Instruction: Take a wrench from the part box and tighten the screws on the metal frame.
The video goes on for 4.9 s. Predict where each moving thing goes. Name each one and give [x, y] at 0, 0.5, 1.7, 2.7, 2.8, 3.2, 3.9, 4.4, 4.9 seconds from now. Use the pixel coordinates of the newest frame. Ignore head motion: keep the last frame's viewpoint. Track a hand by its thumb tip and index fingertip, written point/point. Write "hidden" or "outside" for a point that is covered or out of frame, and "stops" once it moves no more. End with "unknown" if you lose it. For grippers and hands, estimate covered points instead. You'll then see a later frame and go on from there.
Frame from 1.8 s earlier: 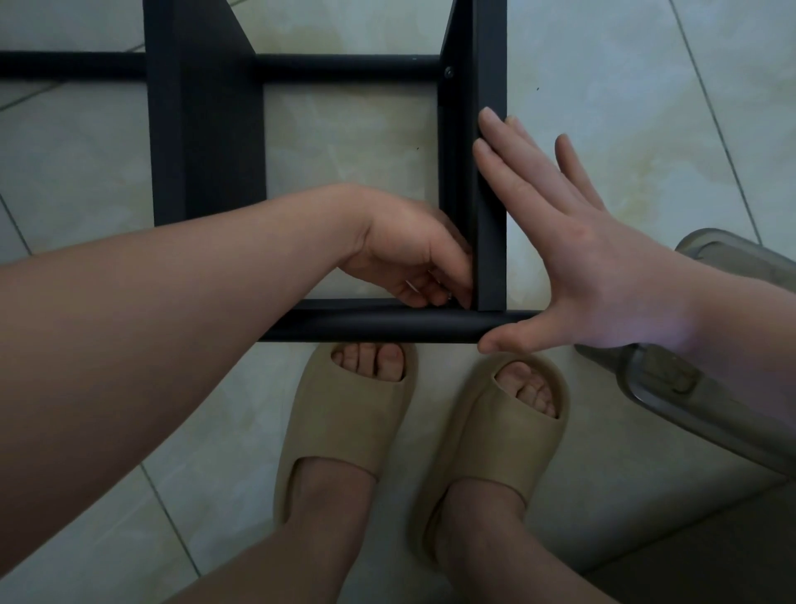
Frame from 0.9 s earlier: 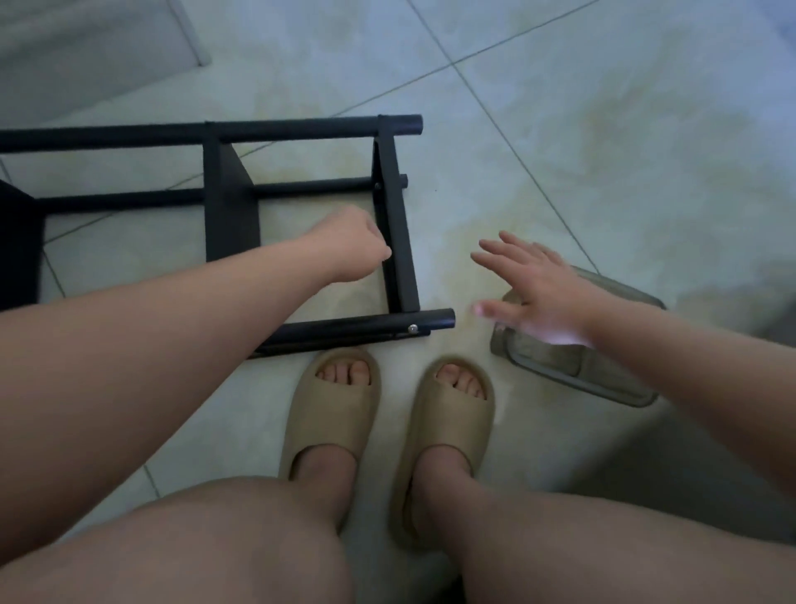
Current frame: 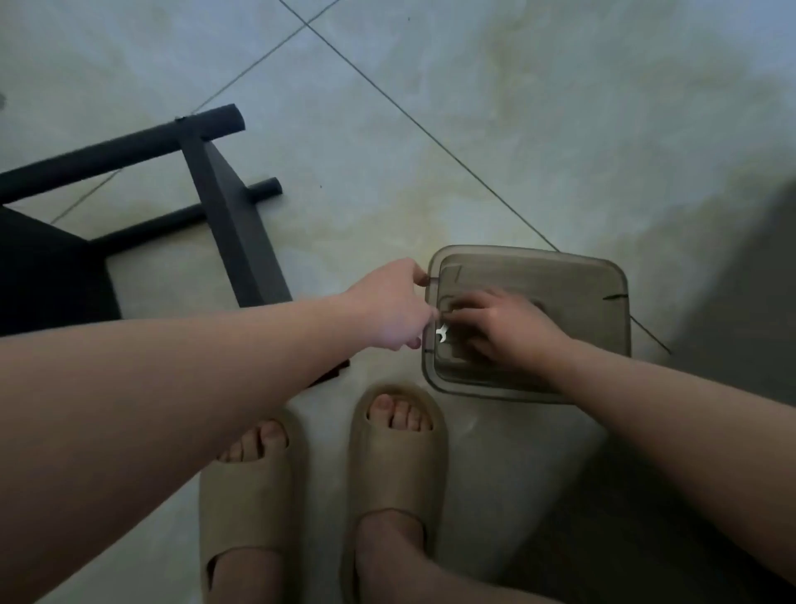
small silver wrench: [442, 333] [444, 326] hidden hidden hidden outside [111, 442] [126, 408] [199, 375]
right hand: [468, 342]/[442, 315] [463, 333]/[459, 322] unknown

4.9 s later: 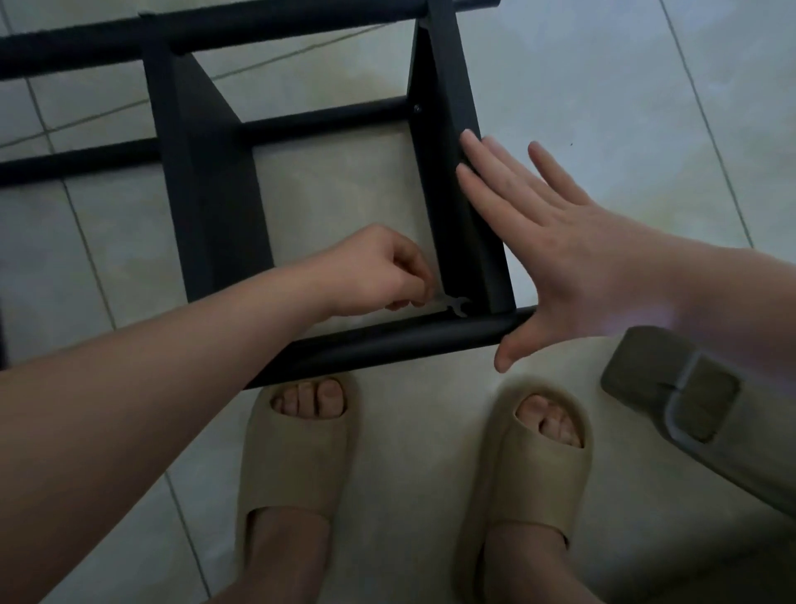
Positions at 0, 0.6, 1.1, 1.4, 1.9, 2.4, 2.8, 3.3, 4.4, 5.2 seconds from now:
small silver wrench: [446, 300] [468, 263] [467, 253] [466, 247] [467, 253] [467, 258] [463, 267] [458, 282] [460, 278] [458, 246]
left hand: [421, 295]/[430, 297] [469, 258]/[466, 258] [460, 231]/[462, 234] [463, 235]/[463, 239] [466, 240]/[468, 246] [465, 245]/[465, 256] [450, 259]/[453, 268] [438, 279]/[441, 292] [441, 276]/[452, 277] [456, 231]/[456, 232]

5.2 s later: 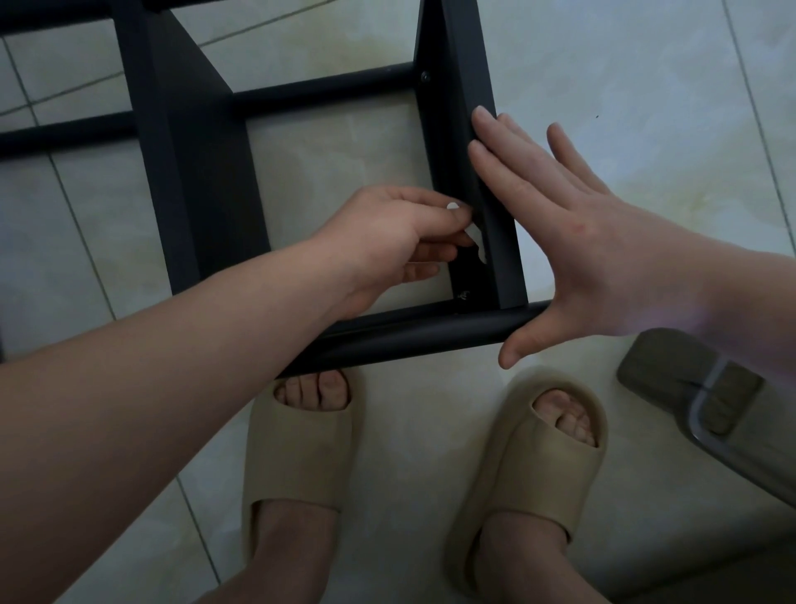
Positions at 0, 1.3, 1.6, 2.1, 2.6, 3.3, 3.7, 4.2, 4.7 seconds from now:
small silver wrench: [473, 233] [476, 245] [475, 243] [472, 252] [468, 261] [468, 287] [464, 280] [465, 252] [467, 238]
left hand: [470, 216]/[471, 217] [473, 231]/[474, 238] [470, 227]/[472, 239] [462, 239]/[465, 248] [449, 251]/[455, 262] [448, 298]/[453, 309] [442, 292]/[456, 290] [469, 241]/[467, 243] [458, 225]/[460, 224]

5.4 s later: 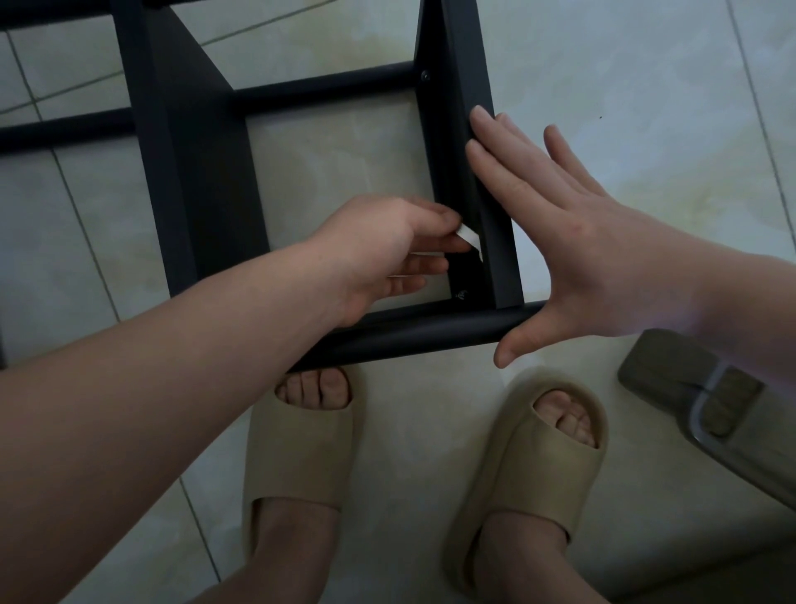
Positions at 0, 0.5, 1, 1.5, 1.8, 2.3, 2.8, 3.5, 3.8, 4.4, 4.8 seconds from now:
small silver wrench: [466, 234] [470, 243] [466, 254] [464, 262] [466, 272] [472, 289] [369, 91] outside outside outside outside
black metal shelf frame: [187, 161] [187, 161] [187, 161] [187, 161] [187, 161] [187, 161] [187, 161] [211, 209] [79, 144] outside outside
left hand: [456, 219]/[463, 219] [463, 229]/[472, 238] [449, 248]/[457, 254] [445, 256]/[457, 272] [449, 271]/[457, 283] [457, 302]/[455, 313] [316, 103]/[329, 132] outside outside outside outside
right hand: [480, 352]/[470, 146] [480, 350]/[470, 145] [479, 351]/[469, 144] [475, 350]/[468, 144] [475, 350]/[468, 143] [478, 355]/[467, 147] [472, 146]/outside [420, 16]/outside outside outside outside

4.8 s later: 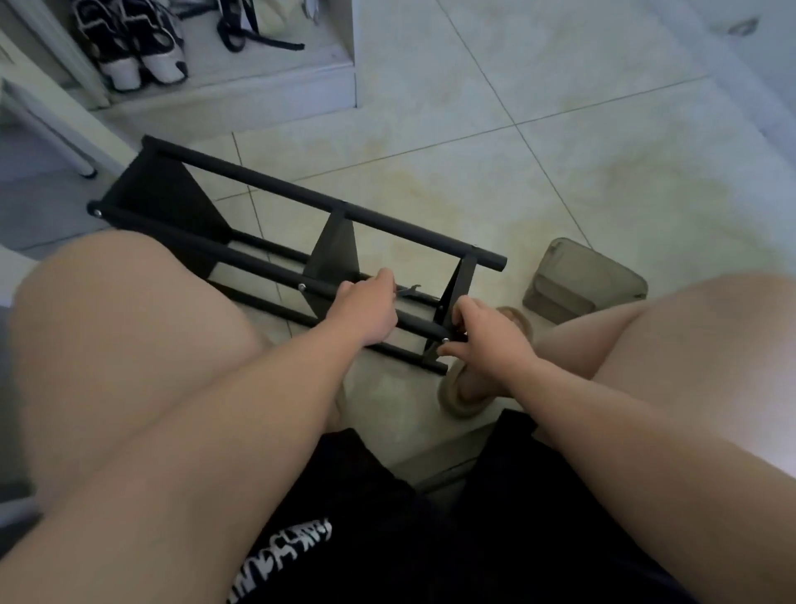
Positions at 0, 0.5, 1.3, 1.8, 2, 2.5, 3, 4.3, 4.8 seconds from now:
small silver wrench: [407, 291] [402, 311] [422, 311] [435, 302] [439, 298] [438, 290] [440, 283] [438, 299] [437, 300]
left hand: [381, 301]/[391, 294] [382, 311]/[385, 312] [408, 297]/[419, 308] [438, 296]/[441, 297] [442, 290]/[442, 293] [439, 278]/[442, 281] [438, 269]/[445, 274] [434, 289]/[440, 297] [433, 288]/[440, 296]
right hand: [438, 351]/[458, 326] [436, 357]/[462, 265] [439, 342]/[457, 255] [435, 343]/[456, 247] stops

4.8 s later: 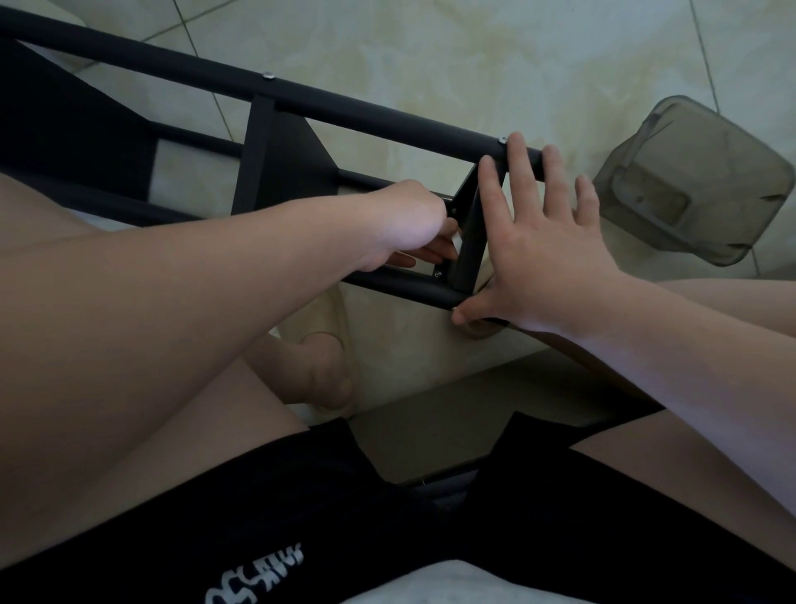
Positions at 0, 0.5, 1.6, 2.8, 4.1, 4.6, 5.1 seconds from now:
small silver wrench: [455, 242] [452, 245] [440, 251] [460, 219] [456, 243] [451, 247] [445, 257]
left hand: [450, 221]/[461, 237] [447, 225]/[449, 241] [420, 244]/[427, 251] [454, 196]/[467, 202] [449, 223]/[457, 234] [441, 226]/[445, 240] [426, 249]/[434, 261]

